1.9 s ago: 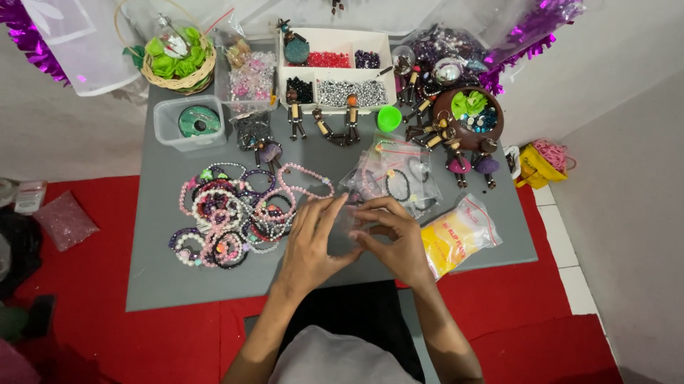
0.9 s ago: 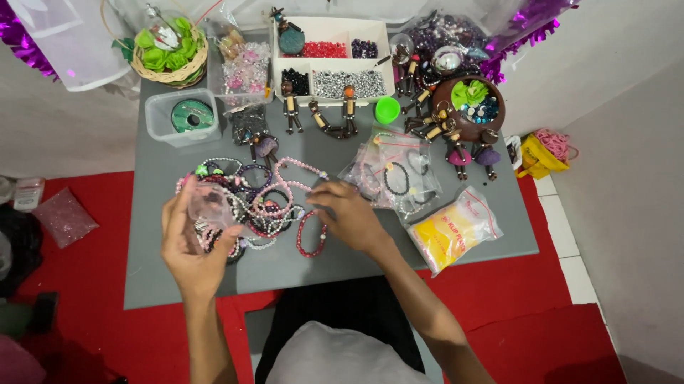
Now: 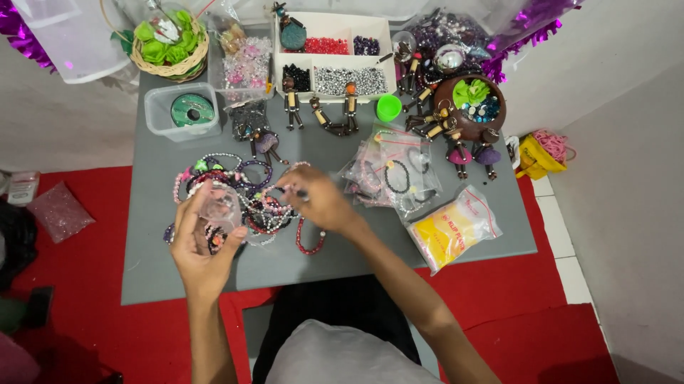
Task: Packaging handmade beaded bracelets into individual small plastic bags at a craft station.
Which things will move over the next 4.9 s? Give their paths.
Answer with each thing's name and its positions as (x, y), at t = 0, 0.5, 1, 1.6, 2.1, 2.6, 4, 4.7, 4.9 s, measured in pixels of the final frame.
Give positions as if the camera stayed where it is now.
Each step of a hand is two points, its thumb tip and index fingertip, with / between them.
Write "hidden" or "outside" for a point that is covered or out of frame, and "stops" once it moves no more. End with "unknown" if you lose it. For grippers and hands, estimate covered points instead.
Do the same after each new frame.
small clear zip bag: (221, 210) (261, 208) (304, 226) stops
pink beaded bracelet with flower charm: (282, 190) (304, 176) (346, 181) (316, 181) (307, 193) (329, 192) (335, 193) (330, 197) (330, 199)
left hand: (249, 227)/(206, 185) (275, 223)/(246, 184) (340, 221)/(301, 166) (287, 177)/(294, 182) (286, 178)/(298, 180) (330, 207)/(324, 192) (318, 183)/(319, 185) (324, 179)/(325, 180) (337, 189)/(336, 186)
right hand: (281, 195)/(279, 183) (307, 176)/(305, 160) (348, 164)/(345, 148) (360, 184)/(352, 166) (330, 219)/(332, 215) (365, 192)/(351, 174) (359, 197)/(357, 180) (351, 212)/(350, 186) (344, 212)/(340, 167)

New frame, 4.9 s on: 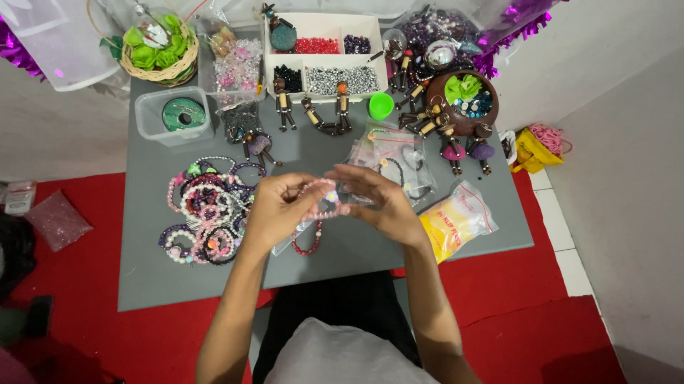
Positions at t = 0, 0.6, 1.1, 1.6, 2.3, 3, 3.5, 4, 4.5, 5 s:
pink beaded bracelet with flower charm: (323, 199) (330, 199) (331, 202) (334, 194) (320, 203) (320, 190) (328, 186) (336, 189) (337, 188) (332, 178)
left hand: (330, 190)/(329, 186) (325, 195)/(322, 174) (333, 214)/(329, 186) (312, 190)/(317, 178) (297, 181)/(309, 189) (302, 187)/(304, 178) (302, 193)/(305, 180) (314, 193)/(304, 180) (342, 209)/(334, 191) (317, 193)/(318, 185)
right hand: (338, 212)/(333, 167) (344, 199)/(342, 189) (344, 197)/(343, 192) (347, 192)/(347, 184) (331, 200)/(326, 189) (344, 193)/(347, 175) (358, 178)/(364, 159) (365, 167)/(370, 155) (358, 178)/(355, 172) (359, 172)/(356, 156)

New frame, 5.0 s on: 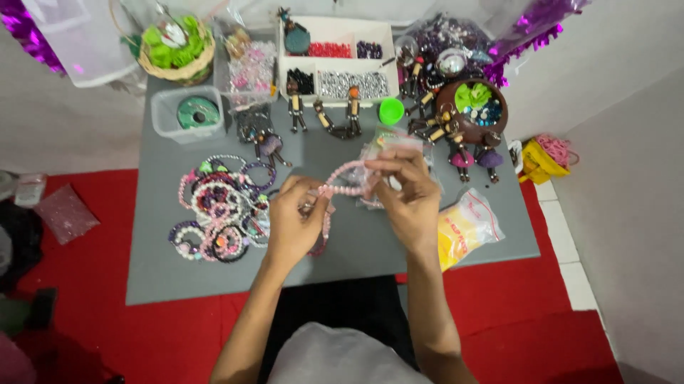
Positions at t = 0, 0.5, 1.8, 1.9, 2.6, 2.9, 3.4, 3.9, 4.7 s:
pink beaded bracelet with flower charm: (344, 183) (333, 195) (335, 198) (334, 198) (335, 206) (340, 203) (346, 203) (344, 209) (337, 204)
left hand: (328, 198)/(329, 190) (335, 202)/(330, 190) (316, 195)/(313, 178) (316, 198)/(313, 181) (316, 203)/(315, 186) (327, 205)/(319, 192) (334, 218)/(323, 184) (339, 221)/(345, 192) (339, 215)/(341, 188)
right hand: (371, 178)/(369, 163) (347, 204)/(346, 177) (357, 204)/(361, 177) (358, 202)/(361, 178) (355, 205)/(354, 193) (367, 200)/(363, 185) (355, 202)/(356, 174) (346, 212)/(347, 179) (341, 207)/(335, 190)

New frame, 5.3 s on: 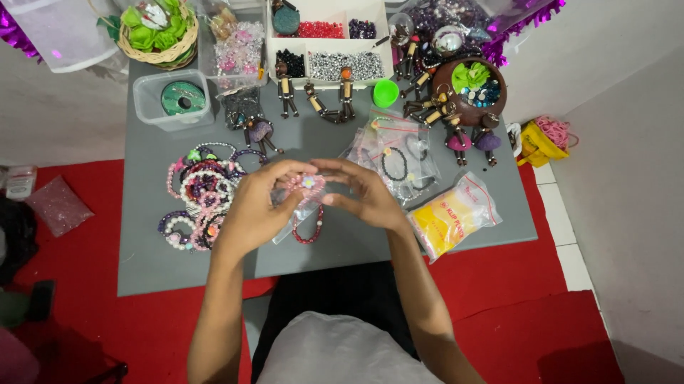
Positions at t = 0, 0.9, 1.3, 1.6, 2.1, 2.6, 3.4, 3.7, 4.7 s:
small clear zip bag: (291, 219) (291, 219) (291, 219) (291, 219) (291, 219) (291, 219) (291, 219) (291, 219) (320, 187)
pink beaded bracelet with flower charm: (306, 187) (318, 181) (322, 182) (327, 181) (326, 188) (333, 209) (347, 188) (353, 179) (346, 167)
left hand: (309, 192)/(317, 168) (302, 184)/(299, 162) (299, 184)/(295, 166) (311, 183)/(303, 165) (325, 185)/(327, 163) (330, 217)/(339, 181) (318, 183)/(317, 165) (325, 203)/(286, 161) (355, 196)/(313, 159)
right hand: (321, 199)/(313, 164) (341, 186)/(339, 168) (345, 188)/(351, 163) (353, 181)/(358, 161) (337, 200)/(340, 172) (346, 217)/(336, 195) (350, 185)/(345, 171) (356, 181)/(352, 154) (350, 168)/(347, 145)

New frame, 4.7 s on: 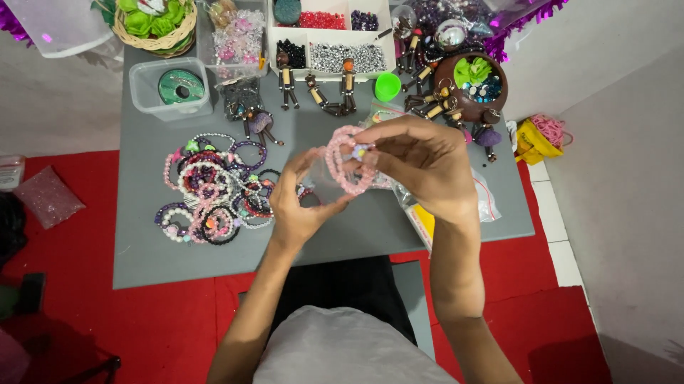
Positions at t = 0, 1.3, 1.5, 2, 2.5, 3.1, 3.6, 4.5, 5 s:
small clear zip bag: (324, 179) (320, 186) (324, 185) (342, 194) (339, 187) (339, 187) (334, 179) (342, 180) (341, 186)
pink beaded bracelet with flower charm: (351, 160) (343, 157) (346, 160) (350, 163) (351, 157) (357, 158) (355, 146) (351, 156) (351, 160)
left hand: (357, 190)/(314, 151) (352, 197)/(306, 155) (356, 197)/(317, 150) (355, 195)/(326, 149) (345, 187)/(315, 148) (348, 186)/(322, 150) (348, 174)/(325, 141) (350, 187)/(335, 157) (341, 183)/(340, 163)
right hand: (354, 161)/(352, 137) (357, 154)/(349, 134) (356, 153)/(340, 124) (373, 147)/(348, 138) (390, 138)/(360, 129) (395, 140)/(367, 126) (392, 126)/(364, 117) (385, 130)/(360, 129) (382, 135)/(359, 130)

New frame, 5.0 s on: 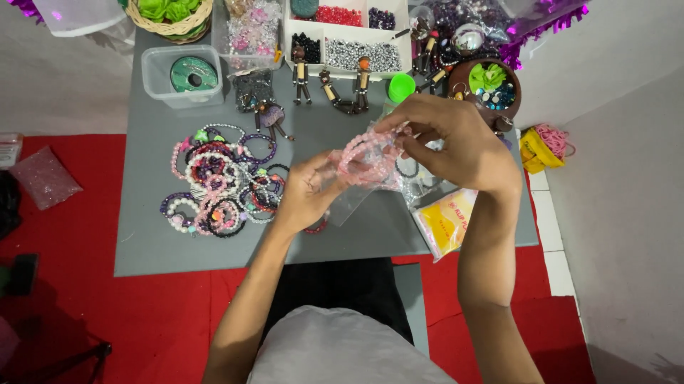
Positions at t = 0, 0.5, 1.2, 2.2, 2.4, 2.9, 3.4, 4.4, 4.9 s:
small clear zip bag: (355, 183) (351, 181) (353, 185) (353, 184) (350, 185) (346, 182) (359, 164) stops
pink beaded bracelet with flower charm: (367, 158) (362, 156) (362, 166) (354, 182) (352, 185) (347, 189) (357, 175) (362, 180) (363, 173)
left hand: (352, 180)/(352, 160) (362, 172)/(357, 155) (368, 180)/(362, 159) (360, 178)/(359, 158) (361, 177)/(360, 159) (355, 161)/(354, 145) (356, 194)/(350, 164) (361, 209)/(360, 169) (346, 165)/(342, 150)
right hand: (399, 134)/(378, 127) (380, 146)/(370, 128) (379, 155)/(367, 136) (375, 167)/(357, 156) (373, 164)/(360, 160) (368, 174)/(353, 169) (387, 149)/(378, 145) (388, 157)/(380, 141) (379, 168)/(375, 161)

